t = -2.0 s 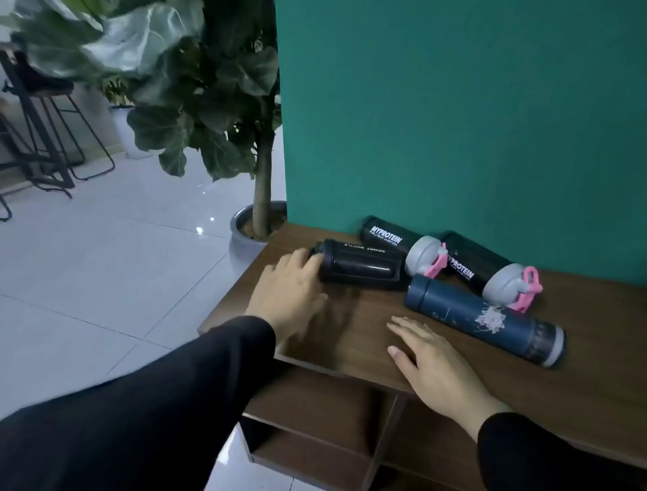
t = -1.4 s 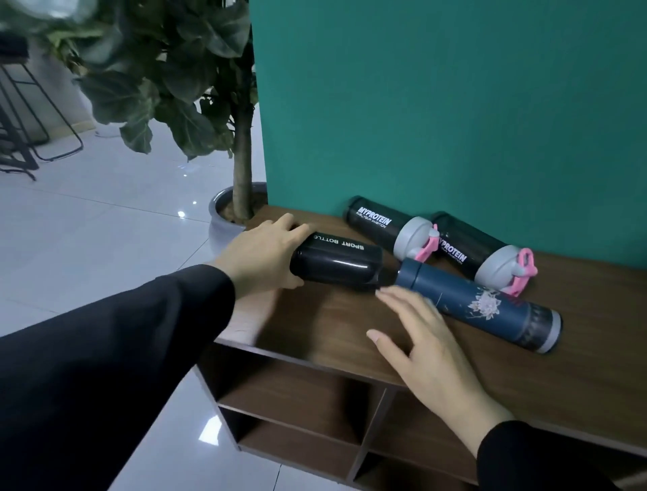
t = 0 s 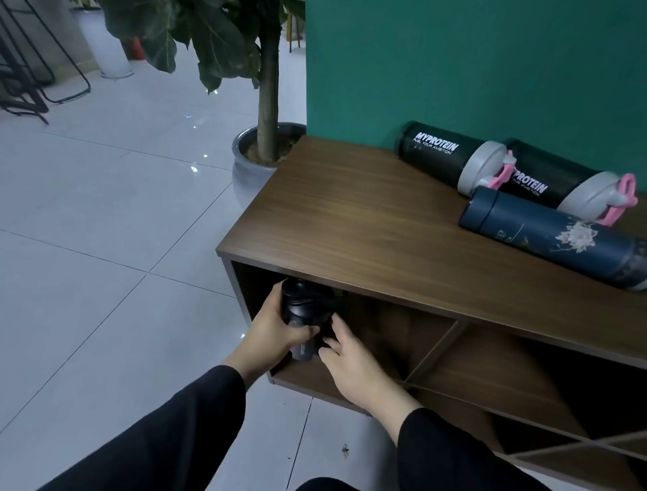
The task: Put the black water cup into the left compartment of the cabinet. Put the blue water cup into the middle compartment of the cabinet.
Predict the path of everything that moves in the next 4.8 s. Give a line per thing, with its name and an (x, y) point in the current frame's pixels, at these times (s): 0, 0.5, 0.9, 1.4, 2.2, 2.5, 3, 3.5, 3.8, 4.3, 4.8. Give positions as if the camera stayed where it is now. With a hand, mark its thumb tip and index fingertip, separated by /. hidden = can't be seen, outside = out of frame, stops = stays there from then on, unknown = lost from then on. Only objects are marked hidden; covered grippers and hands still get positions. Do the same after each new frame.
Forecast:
blue flower-print thermos: (561, 238) (561, 238) (561, 238) (561, 238) (548, 229) (536, 234) (400, 346) (378, 357) (386, 330) (386, 320) (388, 330)
left hand: (314, 333)/(306, 290) (307, 322)/(302, 278) (308, 327)/(300, 287) (308, 332)/(286, 283) (413, 339)/(413, 350) (421, 333)/(425, 348) (492, 415)/(418, 343) (401, 398)/(389, 344) (401, 360)/(387, 319) (401, 336)/(383, 312) (389, 347)/(368, 308)
right hand: (323, 349)/(333, 312) (312, 336)/(326, 304) (312, 339)/(328, 306) (316, 348)/(324, 314) (545, 246)/(563, 215) (542, 266)/(556, 216) (406, 435)/(423, 343) (367, 400)/(375, 350) (371, 361)/(382, 326) (374, 347)/(385, 327) (388, 375)/(385, 351)

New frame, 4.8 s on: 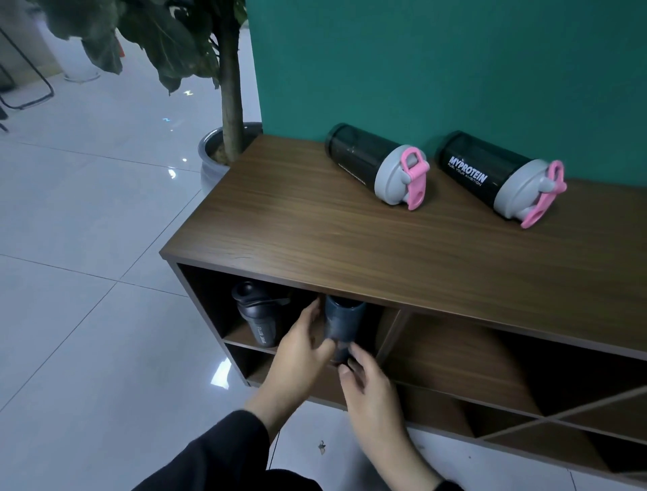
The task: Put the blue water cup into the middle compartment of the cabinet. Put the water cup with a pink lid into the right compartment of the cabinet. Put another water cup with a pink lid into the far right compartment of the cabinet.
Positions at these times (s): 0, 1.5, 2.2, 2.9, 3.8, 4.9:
Myprotein shaker with pink lid: (376, 164) (508, 278) (510, 405) (443, 344) (436, 341) (436, 341)
Myprotein shaker with pink lid: (498, 177) (498, 177) (498, 177) (498, 177) (498, 177) (526, 186)
left hand: (341, 340)/(323, 303) (457, 360)/(398, 238) (521, 461)/(493, 360) (426, 369)/(422, 329) (417, 376)/(429, 374) (429, 340)/(447, 355)
right hand: (342, 368)/(340, 345) (514, 353)/(621, 187) (468, 457)/(480, 395) (417, 367)/(445, 332) (452, 419)/(474, 447) (540, 211)/(616, 173)

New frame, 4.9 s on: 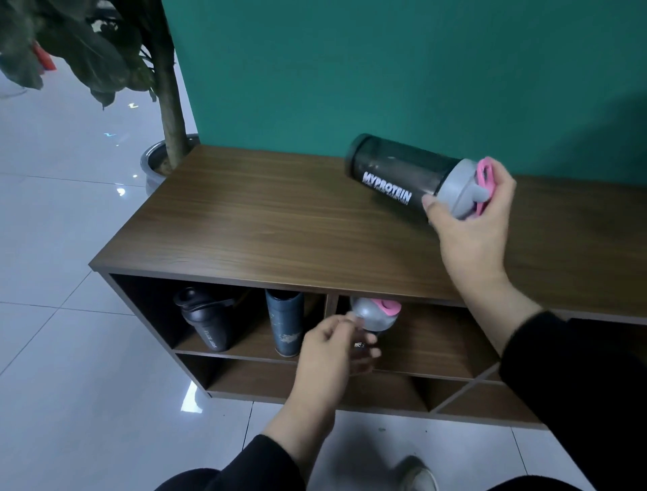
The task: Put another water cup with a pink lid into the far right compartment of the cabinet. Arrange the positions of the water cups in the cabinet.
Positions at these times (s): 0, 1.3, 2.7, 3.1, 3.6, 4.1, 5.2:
Myprotein shaker with pink lid: (417, 178) (453, 344) (441, 333) (442, 333) (445, 332) stops
left hand: (352, 318)/(368, 329) (402, 382)/(409, 386) (443, 361)/(427, 334) (455, 360)/(442, 320) (457, 352)/(437, 315) (415, 358)/(413, 360) (372, 348)/(358, 323)
right hand: (425, 198)/(479, 164) (438, 354)/(483, 327) (474, 353)/(482, 324) (471, 350)/(471, 324) (472, 353)/(471, 322) (429, 376)/(419, 383) (395, 352)/(395, 334)

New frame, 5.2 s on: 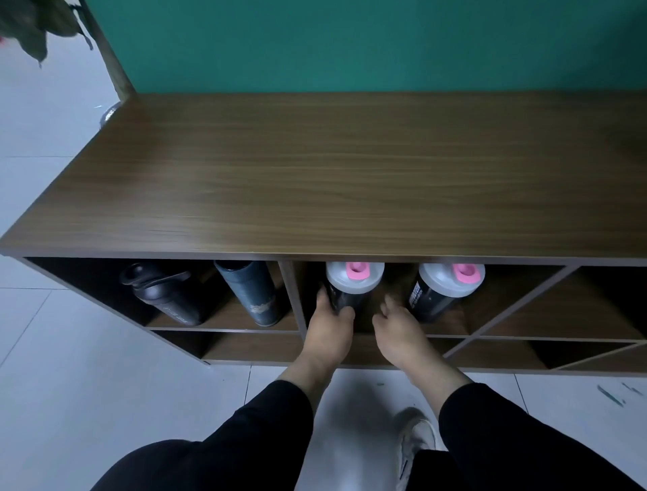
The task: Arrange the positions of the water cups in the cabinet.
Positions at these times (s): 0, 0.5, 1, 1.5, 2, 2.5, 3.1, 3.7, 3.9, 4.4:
left hand: (346, 313)/(334, 286) (235, 329)/(245, 319) (261, 306)/(258, 291) (248, 303)/(257, 282) (244, 304)/(247, 285) (188, 316)/(200, 315) (141, 311)/(129, 297) (152, 315)/(153, 287) (144, 307)/(138, 282) (151, 304)/(154, 275)
right hand: (376, 315)/(378, 295) (279, 347)/(271, 334) (262, 318)/(271, 299) (268, 323)/(275, 285) (271, 326)/(284, 290) (247, 350)/(250, 351) (183, 316)/(207, 280) (179, 312)/(200, 283) stops

